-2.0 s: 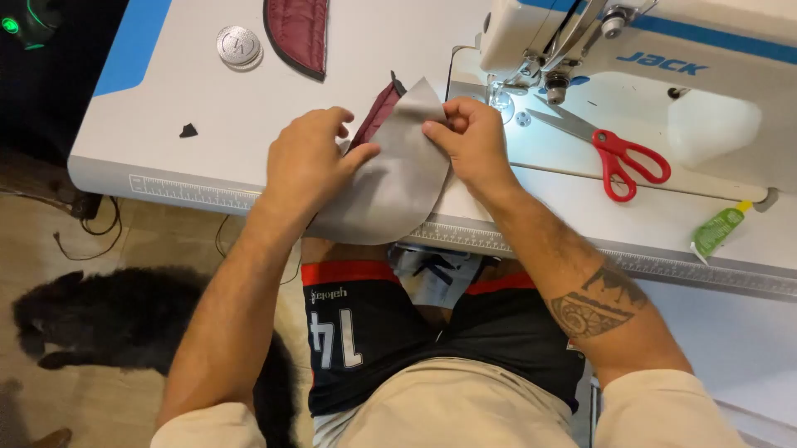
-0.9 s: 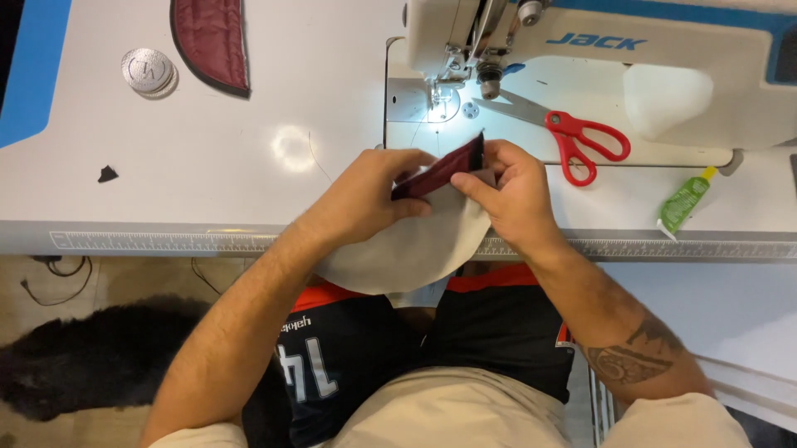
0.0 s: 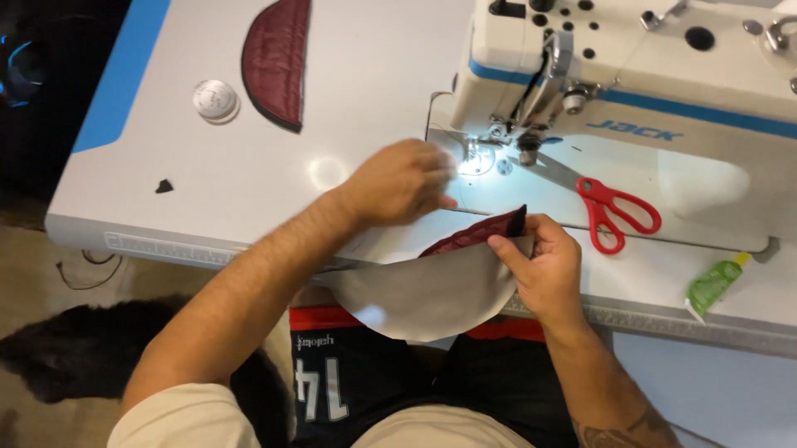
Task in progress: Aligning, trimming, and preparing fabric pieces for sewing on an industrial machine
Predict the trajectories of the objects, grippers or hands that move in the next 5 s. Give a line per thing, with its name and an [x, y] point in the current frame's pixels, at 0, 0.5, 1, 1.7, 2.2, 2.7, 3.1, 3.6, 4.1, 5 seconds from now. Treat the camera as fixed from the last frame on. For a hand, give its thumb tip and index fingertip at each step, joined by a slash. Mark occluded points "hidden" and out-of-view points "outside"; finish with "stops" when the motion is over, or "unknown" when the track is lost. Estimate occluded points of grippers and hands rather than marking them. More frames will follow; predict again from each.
grey lining layered with maroon quilted fabric: [430, 280] [424, 273] [400, 253] [382, 254] [395, 252] [399, 249] [396, 247] [401, 238] [402, 237] [408, 234]
left hand: [462, 209]/[439, 192] [468, 259]/[450, 188] [431, 237]/[434, 212] [412, 239]/[442, 192] [417, 240]/[441, 188] [428, 221]/[438, 189] [432, 211]/[438, 173] [439, 195]/[446, 175] [448, 184]/[453, 173] [454, 173]/[457, 162]
right hand: [488, 239]/[505, 235] [474, 219]/[491, 206] [468, 214]/[473, 188] [469, 214]/[455, 194] [472, 213]/[472, 218] [472, 218]/[458, 208] [472, 222]/[450, 190] [470, 225]/[456, 190] [480, 218]/[464, 188] [482, 217]/[465, 182]

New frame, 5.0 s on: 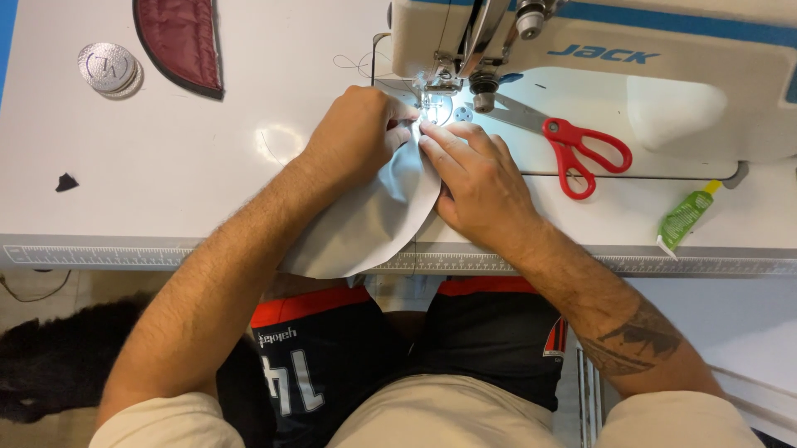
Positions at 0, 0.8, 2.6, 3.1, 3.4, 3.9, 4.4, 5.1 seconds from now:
grey lining layered with maroon quilted fabric: [364, 205] [365, 195] [328, 180] [330, 177] [327, 178] [330, 189] [328, 189] [327, 180]
red-handled scissors: [558, 132] [558, 132] [558, 132] [558, 132] [558, 132] [558, 132] [554, 83] [557, 82]
left hand: [407, 129]/[409, 116] [402, 126]/[395, 136] [418, 171]/[424, 145] [415, 170]/[423, 142] [414, 172]/[421, 143] [416, 183]/[424, 149] stops

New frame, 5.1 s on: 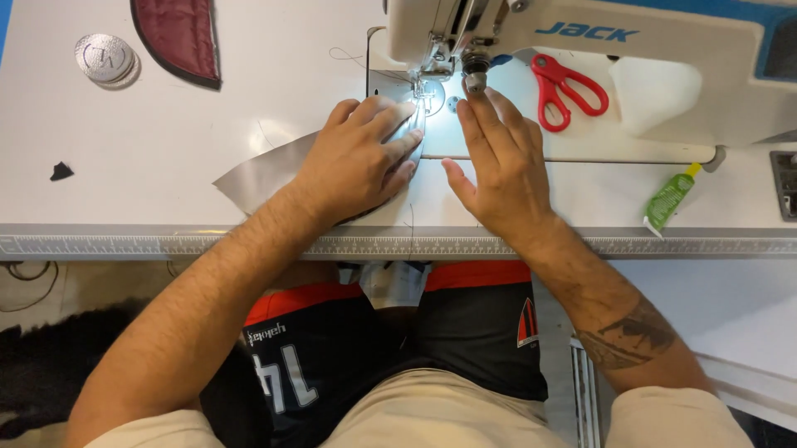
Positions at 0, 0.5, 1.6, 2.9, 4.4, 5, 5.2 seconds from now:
left hand: [413, 162]/[415, 136] [412, 161]/[413, 136] [410, 163]/[413, 139] [409, 161]/[412, 135] [359, 303]/[327, 307] [437, 270]/[437, 247] [424, 162]/[419, 144]
right hand: [443, 154]/[459, 106] [439, 157]/[458, 105] [437, 157]/[458, 102] [427, 176]/[425, 145] [418, 184]/[407, 155] [418, 186]/[412, 161] [418, 186]/[414, 163]

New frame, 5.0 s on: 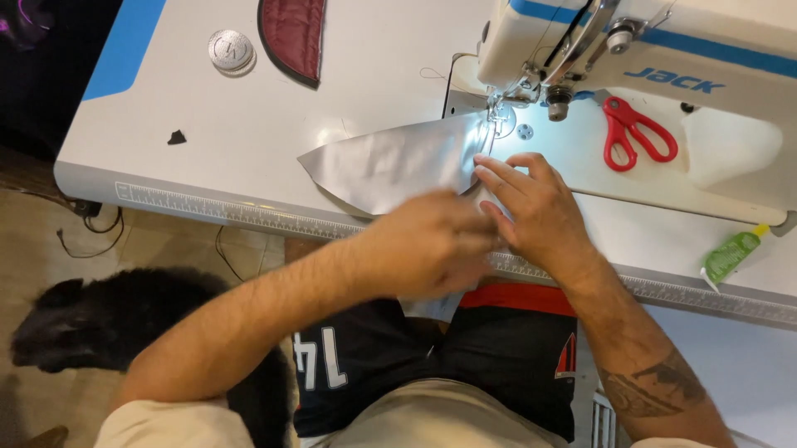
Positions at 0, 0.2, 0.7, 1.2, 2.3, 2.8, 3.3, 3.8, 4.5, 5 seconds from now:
grey lining layered with maroon quilted fabric: [398, 164] [397, 161] [400, 162] [395, 163] [407, 155] [401, 151] [406, 147] [404, 150] [409, 148] [413, 142]
left hand: [495, 276]/[496, 256] [493, 178]/[490, 161] [486, 179]/[481, 157] [485, 186]/[478, 158] [492, 161]/[475, 146] [481, 155]/[474, 150] [479, 171]/[470, 159] [478, 185]/[469, 161] [484, 170]/[466, 151] [475, 149]/[486, 137]
right hand: [481, 200]/[479, 176] [481, 200]/[480, 178] [484, 200]/[478, 172] [483, 196]/[482, 165] [495, 177]/[493, 154] [489, 191]/[477, 168] [485, 190]/[482, 159] [484, 191]/[482, 158] [486, 186]/[485, 148] [482, 199]/[480, 160]

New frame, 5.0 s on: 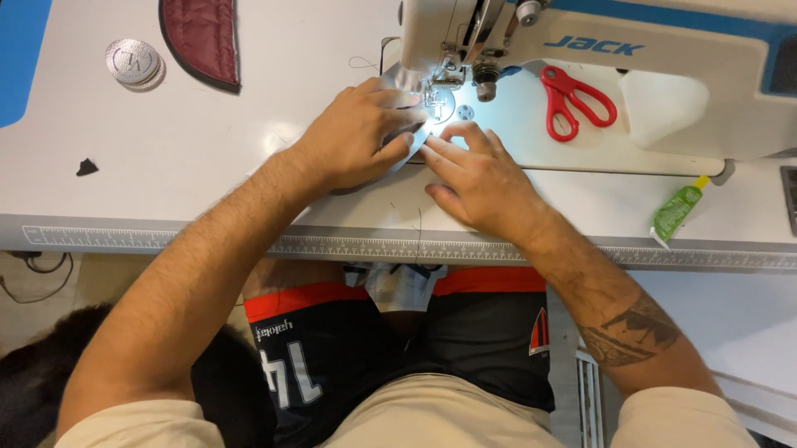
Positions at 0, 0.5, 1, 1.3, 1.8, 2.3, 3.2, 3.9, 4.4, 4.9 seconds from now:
grey lining layered with maroon quilted fabric: [346, 139] [349, 141] [348, 145] [354, 144] [362, 135] [364, 141] [368, 136] [373, 132] stops
left hand: [410, 139]/[423, 124] [411, 160]/[417, 135] [405, 169]/[409, 146] [416, 169]/[410, 150] [424, 155]/[411, 146] [414, 148]/[410, 139] [409, 170]/[412, 145] [420, 161]/[413, 139] [416, 164]/[418, 133] [416, 169]/[418, 138]
right hand: [429, 189]/[420, 149] [433, 176]/[420, 143] [429, 182]/[418, 145] [431, 178]/[419, 141] [434, 175]/[430, 148] [431, 183]/[421, 156] [434, 173]/[422, 149] stops

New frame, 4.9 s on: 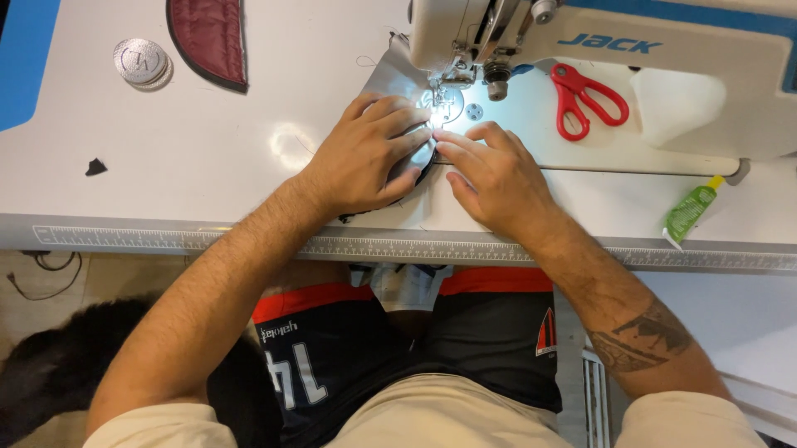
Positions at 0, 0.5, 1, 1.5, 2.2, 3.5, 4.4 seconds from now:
grey lining layered with maroon quilted fabric: [381, 129] [382, 124] [382, 118] [381, 117] [383, 113] [380, 110] [382, 104]
left hand: [424, 169]/[426, 137] [426, 158]/[428, 124] [423, 152]/[432, 127] [429, 168]/[428, 140] [429, 152]/[430, 127] [422, 180]/[423, 143] [428, 192]/[423, 144]
right hand: [446, 171]/[435, 147] [447, 170]/[438, 131] [445, 179]/[427, 148] [446, 167]/[430, 138] stops

